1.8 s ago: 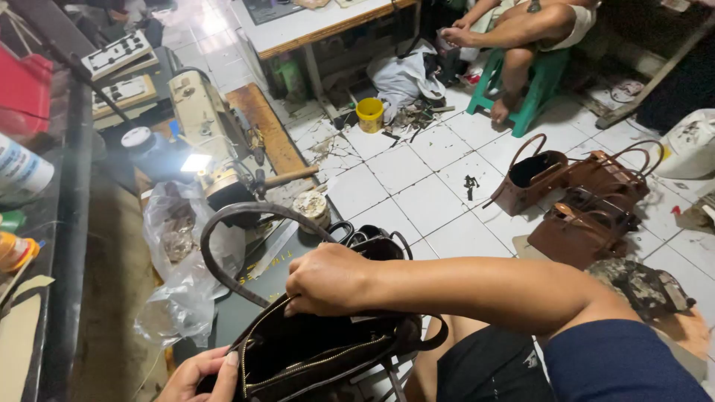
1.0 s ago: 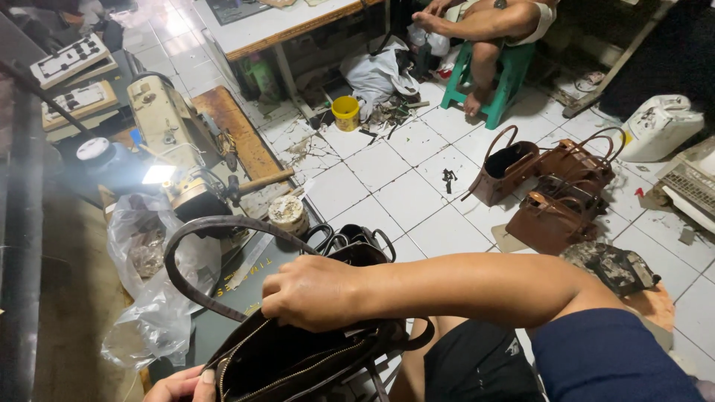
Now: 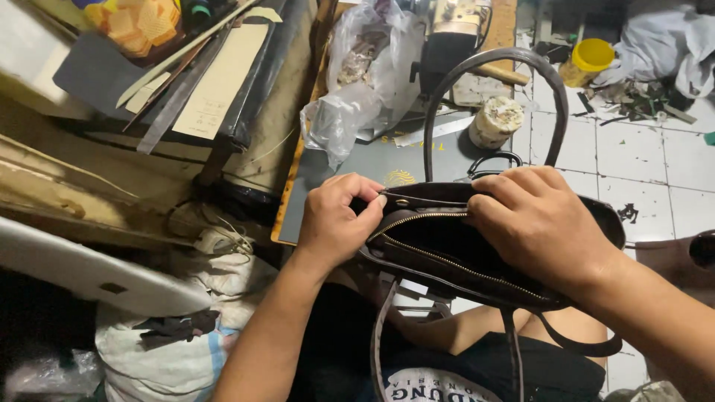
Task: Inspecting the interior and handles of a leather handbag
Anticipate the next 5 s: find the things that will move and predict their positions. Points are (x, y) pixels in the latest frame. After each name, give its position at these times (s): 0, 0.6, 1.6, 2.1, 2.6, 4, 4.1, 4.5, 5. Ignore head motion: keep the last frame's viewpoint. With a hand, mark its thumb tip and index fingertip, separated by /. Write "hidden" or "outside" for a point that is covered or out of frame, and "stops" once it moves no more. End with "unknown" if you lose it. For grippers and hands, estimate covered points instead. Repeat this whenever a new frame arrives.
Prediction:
dark brown leather handbag with gold zipper: (480, 246) (470, 246) (473, 247) (474, 248) (469, 244) (479, 242) (480, 243) (462, 246) (464, 246)
left hand: (380, 199)/(373, 204) (373, 209)/(366, 201) (385, 206)/(379, 192) (383, 202)/(380, 197) (385, 202)/(381, 202) (393, 201)/(390, 192) (394, 199)/(391, 190) (378, 206)/(373, 201) (377, 205)/(373, 203)
right hand: (472, 214)/(478, 211) (480, 200)/(478, 209) (479, 203)/(477, 209) (482, 201)/(477, 207) (478, 204)/(476, 210) (493, 206)/(491, 207) (492, 201)/(489, 203) (472, 201)/(469, 204) (475, 200)/(468, 206)

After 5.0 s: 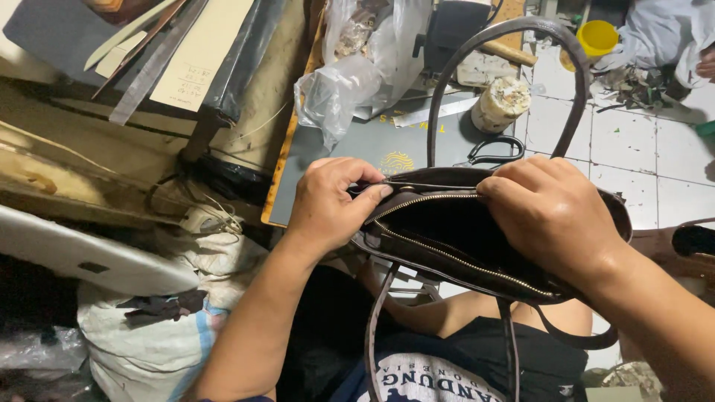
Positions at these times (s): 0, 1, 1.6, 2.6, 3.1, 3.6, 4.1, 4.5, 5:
dark brown leather handbag with gold zipper: (478, 234) (475, 233) (475, 234) (483, 237) (449, 226) (451, 224) (465, 227) (464, 229) (470, 231)
left hand: (385, 187)/(380, 185) (392, 189)/(380, 186) (390, 188)/(381, 189) (369, 184)/(361, 190) (342, 176)/(335, 182) (357, 179)/(348, 180) (387, 182)/(387, 156) (488, 215)/(514, 195) (479, 198)/(490, 196)
right hand: (492, 185)/(485, 191) (529, 204)/(528, 203) (523, 206)/(528, 203) (636, 237)/(662, 215) (575, 257)/(584, 217) (563, 253)/(581, 211) (569, 243)/(579, 214) (588, 238)/(593, 213) (568, 233)/(582, 252)

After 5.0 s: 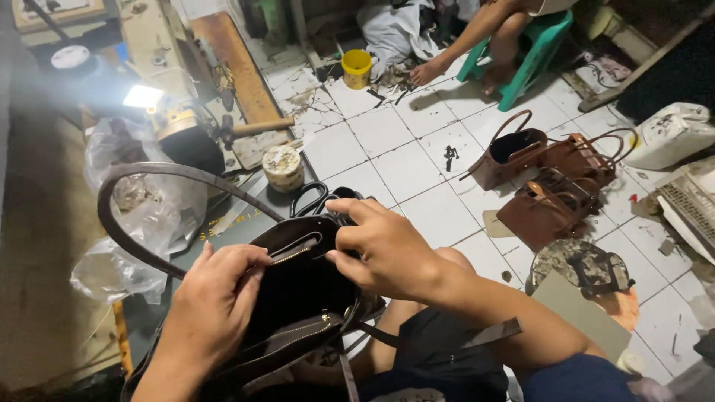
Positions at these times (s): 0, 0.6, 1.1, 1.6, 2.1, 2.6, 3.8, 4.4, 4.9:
left hand: (258, 274)/(267, 265) (258, 276)/(268, 277) (255, 279)/(266, 278) (287, 259)/(284, 242) (312, 245)/(316, 233) (312, 249)/(315, 241) (320, 258)/(327, 260) stops
right hand: (331, 254)/(352, 259) (353, 249)/(334, 239) (332, 250)/(349, 244) (326, 237)/(341, 236) (338, 236)/(342, 242) (341, 257)/(334, 254) (350, 254)/(356, 261) (351, 261)/(360, 258) (347, 260)/(375, 244)

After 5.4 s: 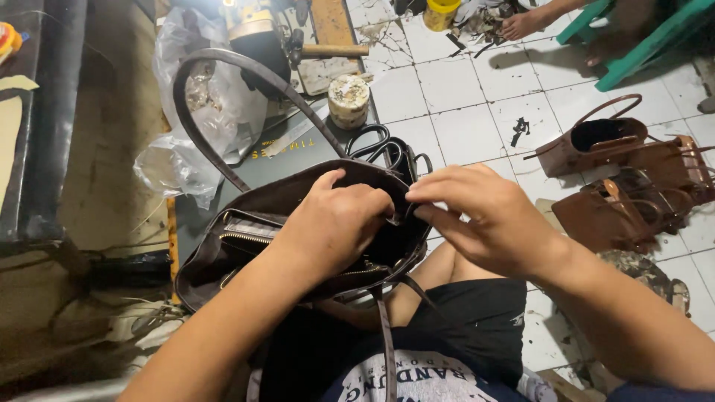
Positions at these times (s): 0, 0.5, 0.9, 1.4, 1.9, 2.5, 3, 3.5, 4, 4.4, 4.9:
left hand: (379, 219)/(382, 211) (378, 217)/(377, 195) (369, 202)/(372, 198) (370, 196)/(372, 192) (376, 196)/(376, 197) (376, 190)/(371, 195) (369, 178)/(361, 183) (375, 180)/(366, 182) stops
right hand: (419, 208)/(407, 198) (409, 206)/(411, 204) (417, 205)/(414, 199) (414, 193)/(415, 191) (416, 197)/(417, 194) (416, 195)/(420, 195) (408, 182)/(409, 181) (413, 179)/(412, 178) (413, 176)/(410, 177) (410, 177)/(411, 180) (413, 175)/(416, 182)

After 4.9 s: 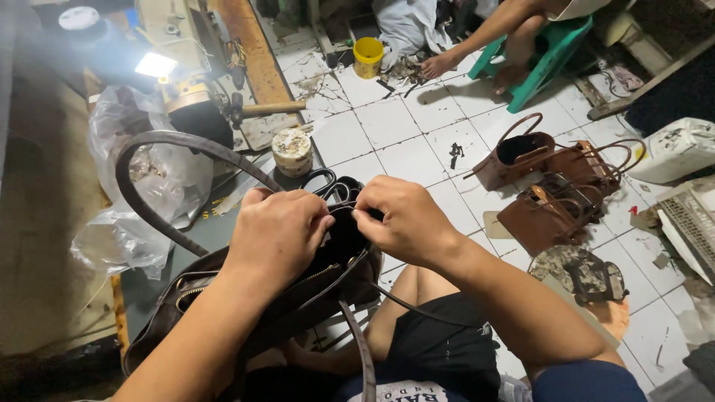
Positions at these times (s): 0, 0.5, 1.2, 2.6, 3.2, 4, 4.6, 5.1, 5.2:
left hand: (325, 220)/(319, 221) (329, 219)/(321, 222) (330, 219)/(322, 225) (331, 221)/(323, 226) (331, 223)/(323, 229) (330, 220)/(323, 228) (331, 223)/(324, 228) (297, 251)/(296, 240) (286, 261)/(285, 248)
right hand: (357, 210)/(361, 216) (357, 210)/(364, 218) (360, 209)/(368, 220) (356, 209)/(366, 201) (353, 211)/(350, 204) (349, 212)/(338, 206) (346, 212)/(343, 215) (347, 209)/(344, 212) (346, 209)/(341, 209)

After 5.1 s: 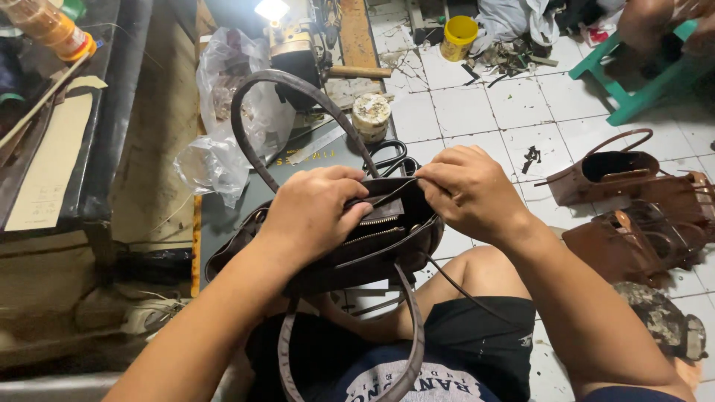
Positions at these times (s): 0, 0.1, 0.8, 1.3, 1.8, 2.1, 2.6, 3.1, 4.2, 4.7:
left hand: (364, 208)/(365, 197) (352, 214)/(353, 203) (244, 217)/(278, 185) (246, 223)/(246, 211) (292, 216)/(291, 199) (346, 205)/(344, 190) (357, 204)/(353, 190) (370, 207)/(364, 190) (343, 203)/(344, 192) (294, 202)/(296, 194)
right hand: (422, 178)/(419, 179) (421, 177)/(417, 176) (425, 184)/(419, 174) (418, 183)/(414, 166) (424, 188)/(417, 156) (444, 184)/(443, 150) (494, 163)/(483, 150) (436, 182)/(431, 157) (394, 180)/(394, 174) (393, 179)/(395, 173)

